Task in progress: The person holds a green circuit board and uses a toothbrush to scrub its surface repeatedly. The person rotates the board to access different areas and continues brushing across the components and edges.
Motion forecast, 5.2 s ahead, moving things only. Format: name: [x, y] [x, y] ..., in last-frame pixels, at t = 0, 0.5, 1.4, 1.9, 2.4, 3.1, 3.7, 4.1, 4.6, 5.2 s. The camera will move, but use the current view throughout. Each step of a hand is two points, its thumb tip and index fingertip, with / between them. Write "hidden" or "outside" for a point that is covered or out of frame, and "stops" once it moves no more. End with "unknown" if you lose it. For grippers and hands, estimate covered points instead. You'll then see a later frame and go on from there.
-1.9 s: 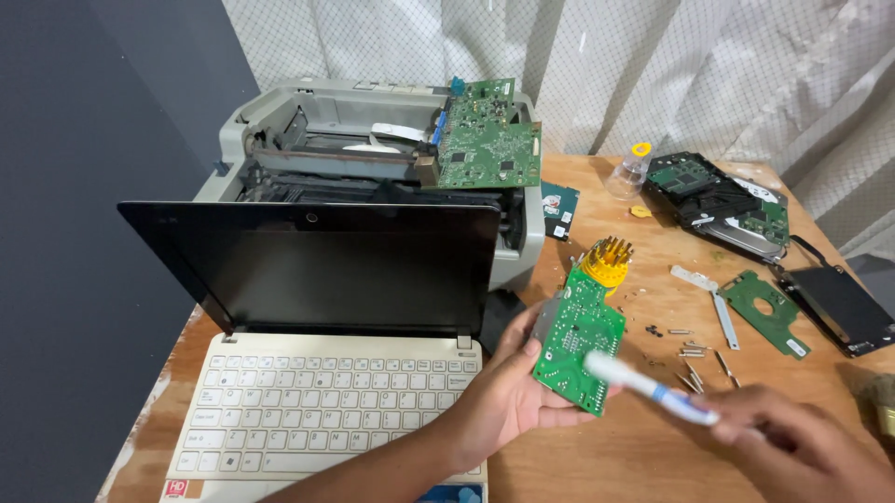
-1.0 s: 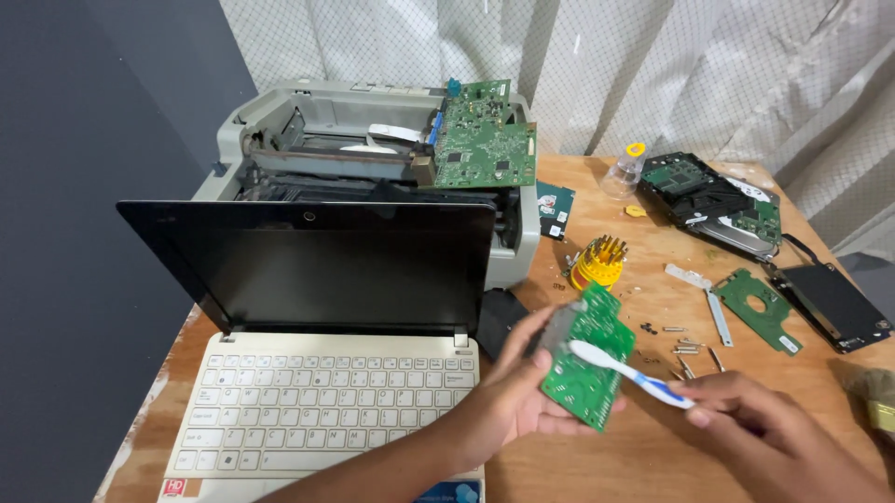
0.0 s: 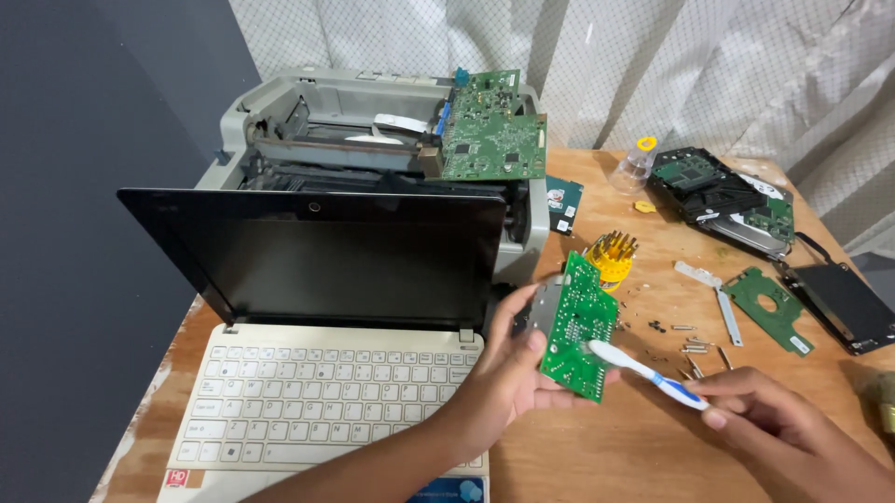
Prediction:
green circuit board with metal bracket: [578, 330] [581, 338] [585, 343] [594, 357] [597, 360] [587, 348] [597, 359] [597, 356] [597, 360] [606, 372]
white and blue toothbrush: [652, 376] [632, 389] [637, 380] [649, 368] [638, 386] [656, 355] [666, 349] [649, 379] [661, 352] [674, 344]
left hand: [546, 339]/[554, 294] [542, 341]/[556, 302] [549, 348]/[557, 309] [557, 360]/[565, 315] [560, 365]/[569, 318] [548, 348]/[560, 303] [559, 366]/[573, 307] [558, 365]/[569, 306] [552, 360]/[572, 311] [561, 371]/[581, 318]
right hand: [706, 421]/[680, 391] [695, 427]/[668, 404] [689, 432]/[666, 409] [706, 416]/[682, 386] [698, 426]/[676, 393] [707, 408]/[692, 375] [714, 405]/[699, 375] [707, 426]/[683, 393] [708, 408]/[687, 380] [714, 405]/[699, 380]

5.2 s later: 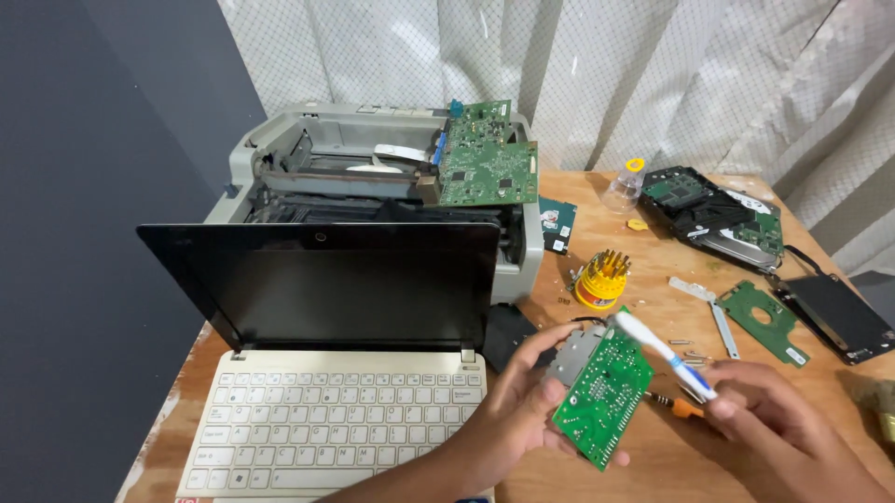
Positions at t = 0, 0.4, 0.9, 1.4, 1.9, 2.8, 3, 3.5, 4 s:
green circuit board with metal bracket: [601, 387] [598, 383] [596, 383] [598, 383] [596, 384] [592, 377] [588, 371] [589, 373] [583, 366]
white and blue toothbrush: [671, 358] [651, 390] [672, 359] [672, 353] [654, 393] [660, 350] [625, 416] [637, 394] [642, 383]
left hand: [557, 387]/[577, 334] [550, 379]/[577, 331] [548, 377]/[575, 330] [549, 379]/[575, 330] [549, 382]/[573, 331] [544, 370]/[570, 324] [539, 370]/[564, 324] [540, 370]/[566, 324] [533, 360]/[559, 319]
right hand: [713, 417]/[697, 393] [708, 428]/[683, 396] [715, 418]/[695, 386] [714, 413]/[697, 386] [710, 425]/[685, 399] [700, 410]/[679, 385] [687, 440]/[660, 411] [691, 436]/[665, 404] [695, 426]/[669, 395]

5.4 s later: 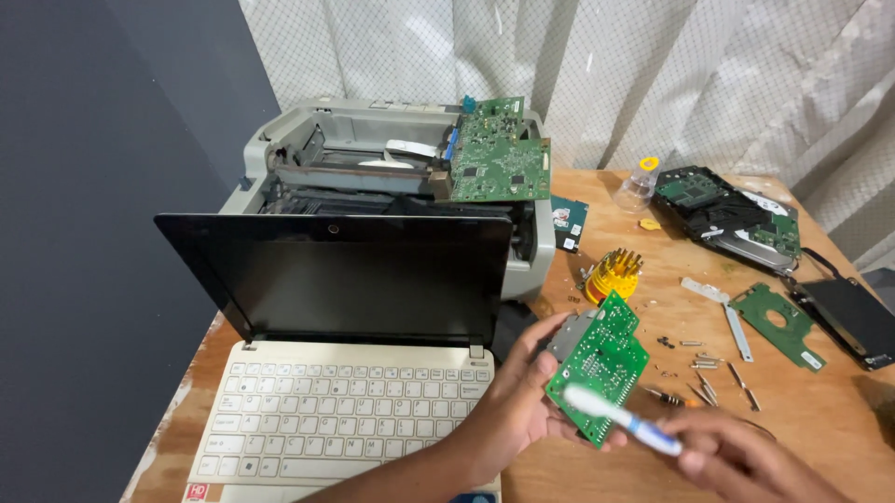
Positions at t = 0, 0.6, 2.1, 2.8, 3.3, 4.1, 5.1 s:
green circuit board with metal bracket: [596, 369] [600, 372] [599, 370] [602, 368] [598, 373] [584, 361] [585, 351]
white and blue toothbrush: [628, 421] [653, 384] [651, 400] [669, 343] [670, 358] [650, 359] [626, 396]
right hand: [692, 448]/[668, 419] [709, 435]/[685, 399] [705, 445]/[682, 408] [708, 407]/[689, 381] [720, 408]/[701, 379] [696, 420]/[679, 386] [689, 438]/[662, 405]

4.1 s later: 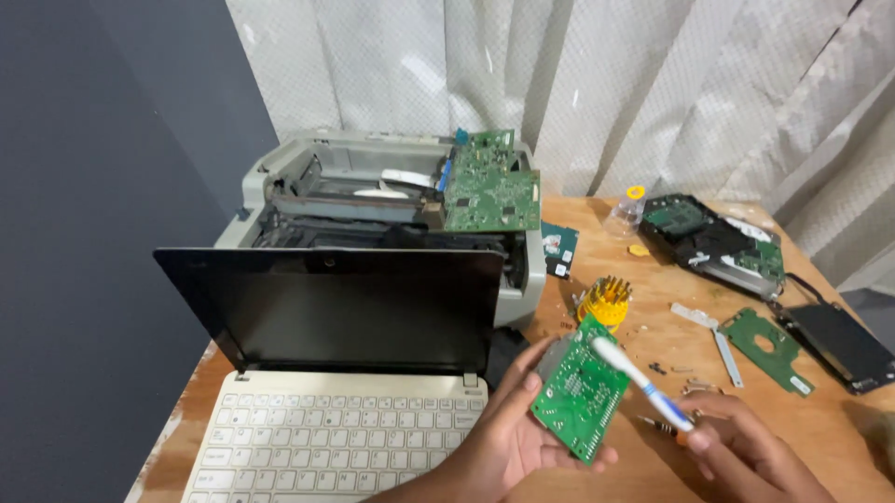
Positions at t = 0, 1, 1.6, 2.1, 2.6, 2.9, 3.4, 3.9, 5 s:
white and blue toothbrush: [645, 384] [622, 423] [622, 438] [626, 433] [647, 402] [650, 411] [652, 400] [654, 395] [638, 435]
right hand: [693, 447]/[675, 412] [686, 466]/[658, 432] [690, 471]/[660, 441] [690, 468]/[661, 440] [709, 452]/[681, 432] [715, 462]/[681, 427] [712, 456]/[684, 436] [716, 451]/[684, 424] [707, 471]/[680, 436]

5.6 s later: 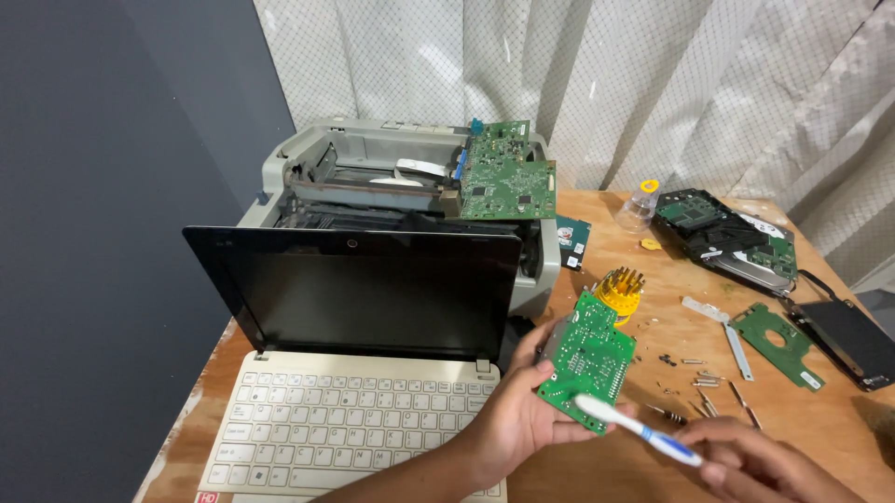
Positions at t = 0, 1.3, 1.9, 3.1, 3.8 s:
white and blue toothbrush: [642, 430] [656, 373] [629, 406] [622, 429] [640, 377]
left hand: [554, 364]/[568, 323] [559, 377]/[564, 325] [561, 390]/[561, 326] [549, 379]/[564, 327] [553, 373]/[567, 324]
right hand: [710, 463]/[681, 431] [705, 429]/[683, 402] [688, 451]/[659, 423] [690, 458]/[660, 422] [690, 440]/[663, 413]

